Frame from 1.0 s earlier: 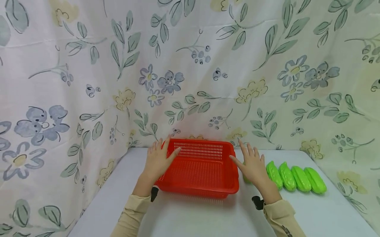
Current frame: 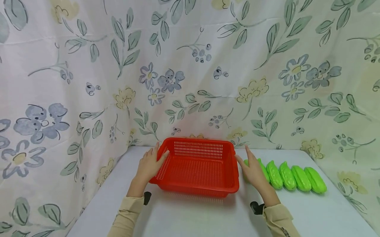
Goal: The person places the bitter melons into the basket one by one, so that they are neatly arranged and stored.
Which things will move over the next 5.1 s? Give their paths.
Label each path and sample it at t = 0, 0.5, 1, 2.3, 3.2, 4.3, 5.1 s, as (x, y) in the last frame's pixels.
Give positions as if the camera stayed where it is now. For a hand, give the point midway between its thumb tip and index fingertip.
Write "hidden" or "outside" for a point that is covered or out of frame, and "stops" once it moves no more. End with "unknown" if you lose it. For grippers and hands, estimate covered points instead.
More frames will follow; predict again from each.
green bitter melon: (248, 172) (248, 172) (248, 172) (248, 172) (246, 168) (246, 167) (247, 164)
left hand: (162, 148) (158, 152) (157, 154) (157, 159) stops
right hand: (242, 151) (247, 151) (250, 154) unknown

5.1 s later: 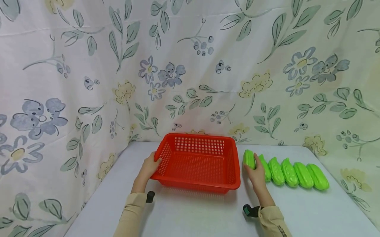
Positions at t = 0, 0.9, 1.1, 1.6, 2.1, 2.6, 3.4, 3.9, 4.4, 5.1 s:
green bitter melon: (249, 161) (251, 150) (250, 147) (250, 140) (246, 133) (240, 128) (225, 124) (217, 123) (209, 123) (196, 126)
right hand: (252, 160) (254, 149) (254, 146) (254, 139) (248, 132) (243, 128) (228, 122) (218, 120) (210, 121) (196, 124)

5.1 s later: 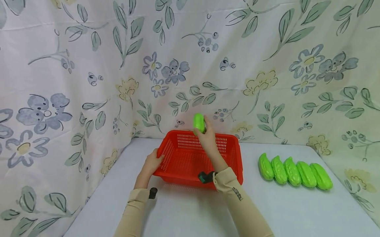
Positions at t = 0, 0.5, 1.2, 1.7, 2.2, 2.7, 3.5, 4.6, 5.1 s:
green bitter melon: (199, 124) (189, 128) (179, 134) (177, 139) (173, 144) (174, 148) (173, 156) (172, 165) (172, 166)
right hand: (200, 122) (190, 125) (179, 132) (176, 135) (173, 139) (172, 144) (170, 153) stops

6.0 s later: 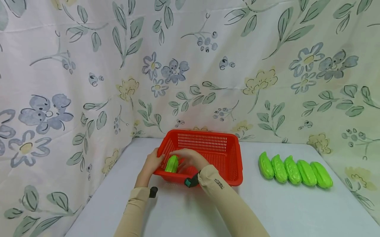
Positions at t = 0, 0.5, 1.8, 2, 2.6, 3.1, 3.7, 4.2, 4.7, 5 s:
right hand: (171, 154) (176, 151) (187, 141) (190, 140) (200, 135) (217, 132) (241, 136) (255, 140) (263, 144) unknown

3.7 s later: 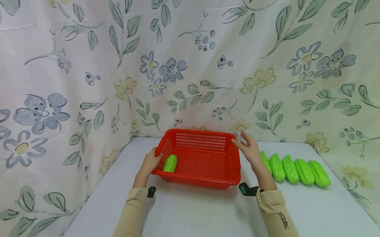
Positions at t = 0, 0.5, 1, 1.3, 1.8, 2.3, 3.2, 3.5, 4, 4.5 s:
right hand: (239, 135) (253, 139) (261, 143) unknown

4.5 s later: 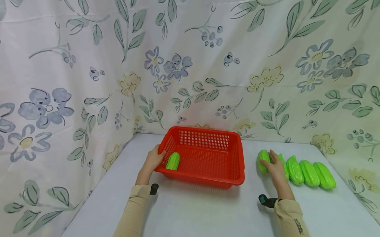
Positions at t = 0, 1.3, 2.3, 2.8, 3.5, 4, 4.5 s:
green bitter melon: (264, 161) hidden (255, 144) (249, 142) (239, 139) (232, 136) (225, 135)

